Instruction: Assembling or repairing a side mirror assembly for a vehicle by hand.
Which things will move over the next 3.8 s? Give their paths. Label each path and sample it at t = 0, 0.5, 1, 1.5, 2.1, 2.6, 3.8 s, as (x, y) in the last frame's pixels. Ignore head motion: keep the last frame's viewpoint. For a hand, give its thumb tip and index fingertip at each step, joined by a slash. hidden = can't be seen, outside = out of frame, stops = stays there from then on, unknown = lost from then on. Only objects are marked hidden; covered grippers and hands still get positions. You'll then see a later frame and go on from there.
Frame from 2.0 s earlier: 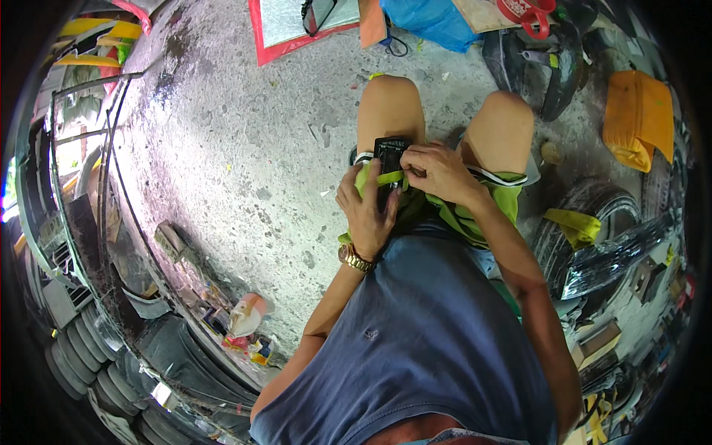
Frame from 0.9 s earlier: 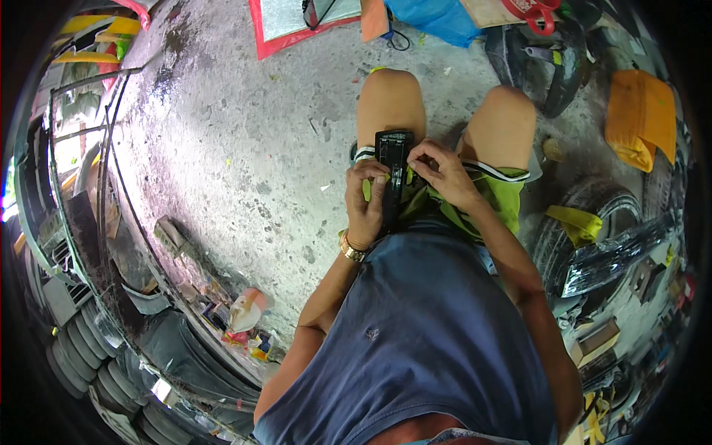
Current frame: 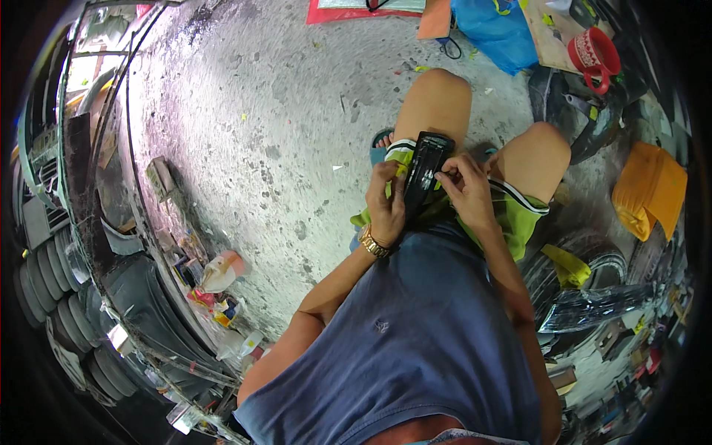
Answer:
yellow-green masking tape strip: (398, 162) (393, 165) (386, 171) (384, 170) (382, 172) (383, 176) (403, 173)
left hand: (403, 175)/(400, 170) (384, 167)/(385, 164) (371, 169)/(387, 153) (400, 177)/(400, 162) (402, 177)/(405, 171) (402, 171)/(404, 172) (413, 174)/(408, 163)

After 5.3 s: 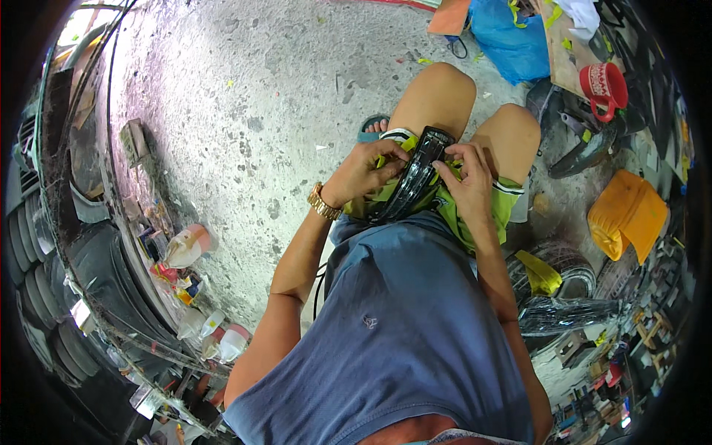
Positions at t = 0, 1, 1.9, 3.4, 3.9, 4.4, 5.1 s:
glossy black plastic mirror part: (417, 174) (442, 188) (455, 199) (458, 195) (458, 195) (457, 198) (443, 197)
yellow-green masking tape strip: (392, 158) (421, 180) (442, 186) (437, 193) (453, 189) (454, 186) (435, 181)
left hand: (399, 161)/(405, 155) (431, 194)/(437, 173) (448, 194)/(458, 183) (446, 194)/(455, 191) (445, 208)/(452, 198) (442, 200)/(449, 193) (433, 194)/(435, 185)
right hand: (439, 164)/(452, 151) (457, 182)/(463, 174) (463, 202)/(467, 198) (464, 211)/(464, 198) (461, 209)/(464, 198) (459, 207)/(464, 198) (557, 108)/(559, 108)

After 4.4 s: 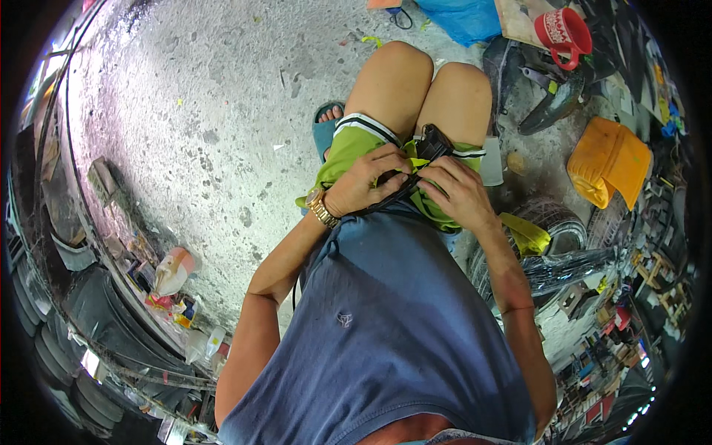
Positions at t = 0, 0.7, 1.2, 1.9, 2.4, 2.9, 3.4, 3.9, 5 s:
glossy black plastic mirror part: (417, 175) (404, 176) (401, 164) (409, 160) (409, 167) (407, 171) (401, 172) (398, 172) (401, 166)
yellow-green masking tape strip: (413, 162) (392, 162) (390, 151) (387, 145) (381, 148) (376, 129) (369, 113) (361, 115) (356, 110)
left hand: (402, 179)/(408, 171) (393, 175)/(393, 165) (390, 166)/(389, 162) (390, 160)/(383, 148) (389, 155)/(383, 144) (380, 128)/(370, 112) (360, 107)/(353, 92) (351, 111)/(344, 93) (391, 149)/(397, 135)
right hand: (422, 184)/(425, 173) (512, 62)/(514, 62) (511, 31)/(514, 32) (516, 90)/(514, 84) (415, 159)/(442, 125) (427, 167)/(450, 130) (425, 162)/(446, 127) (420, 160)/(437, 125) (414, 161)/(433, 125)

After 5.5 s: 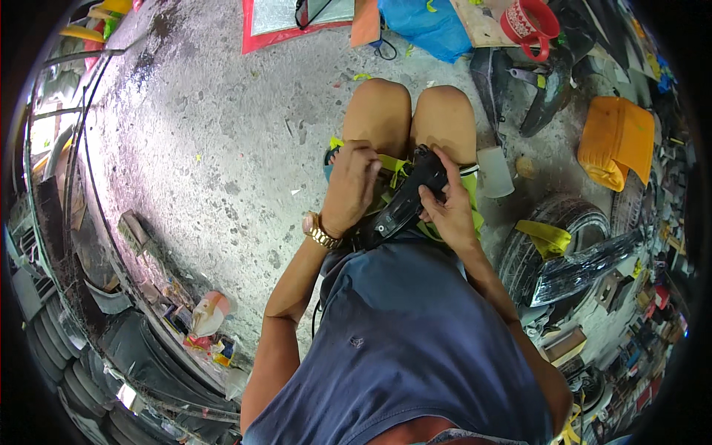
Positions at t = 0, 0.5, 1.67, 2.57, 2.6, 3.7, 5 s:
glossy black plastic mirror part: (405, 200) (417, 200) (411, 199) (417, 201) (417, 201) (432, 202) (418, 222)
yellow-green masking tape strip: (382, 161) (393, 161) (389, 155) (378, 153) (378, 152) (393, 151) (412, 160)
left hand: (379, 166)/(378, 157) (457, 38)/(456, 34) (365, 135)/(362, 134) (403, 186)/(398, 174) (404, 185)/(398, 175) (409, 193)/(406, 185) (413, 208)/(416, 197)
right hand: (422, 191)/(437, 150) (432, 194)/(446, 156) (426, 191)/(441, 154) (426, 202)/(446, 159) (426, 203)/(445, 160) (439, 204)/(456, 169) (425, 201)/(425, 194)

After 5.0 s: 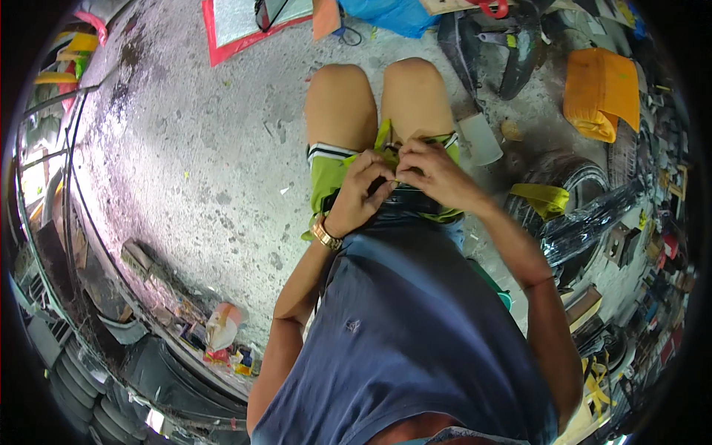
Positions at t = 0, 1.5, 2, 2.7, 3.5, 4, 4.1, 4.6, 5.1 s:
glossy black plastic mirror part: (400, 200) (384, 198) (376, 205) (379, 206) (377, 207) (374, 210) (372, 209) (378, 205) (364, 201)
yellow-green masking tape strip: (384, 139) (369, 175) (370, 178) (368, 178) (367, 174) (363, 177) (361, 177) (366, 178) (332, 134)
left hand: (393, 187)/(393, 175) (356, 185)/(353, 183) (367, 198)/(359, 196) (376, 197)/(370, 191) (372, 207)/(367, 200) (361, 210)/(358, 202) (351, 205)/(347, 199) (363, 201)/(362, 197) (308, 155)/(305, 152)
right hand: (404, 177)/(403, 171) (410, 197)/(413, 186) (385, 201)/(387, 192) (388, 191)/(392, 188) (387, 192)/(393, 185) (384, 196)/(389, 187) (384, 197)/(389, 188) (381, 208)/(385, 190) (397, 204)/(392, 180)

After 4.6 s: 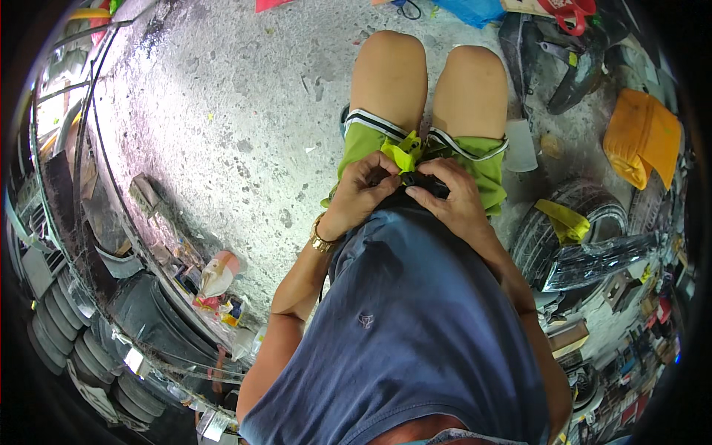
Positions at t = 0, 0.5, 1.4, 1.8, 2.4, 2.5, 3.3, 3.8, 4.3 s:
glossy black plastic mirror part: (409, 185) (396, 177) (396, 175) (396, 175) (396, 175) (396, 175) (389, 178) (411, 140) (415, 134)
yellow-green masking tape strip: (400, 154) (375, 100) (326, 49) stops
left hand: (398, 178)/(397, 174) (350, 116)/(347, 112) (279, 37)/(287, 56) (312, 195)/(319, 194) (282, 208)/(290, 209) (269, 184)/(278, 185) (382, 229)/(387, 227) (381, 169)/(387, 145) (386, 163)/(385, 126)
right hand: (414, 190)/(423, 172) (432, 190)/(432, 164) (504, 151)/(502, 137) (461, 187)/(454, 189) (538, 178)/(532, 181) (549, 162)/(543, 168) (421, 189)/(427, 169) (441, 161)/(448, 145) (439, 150)/(450, 134)

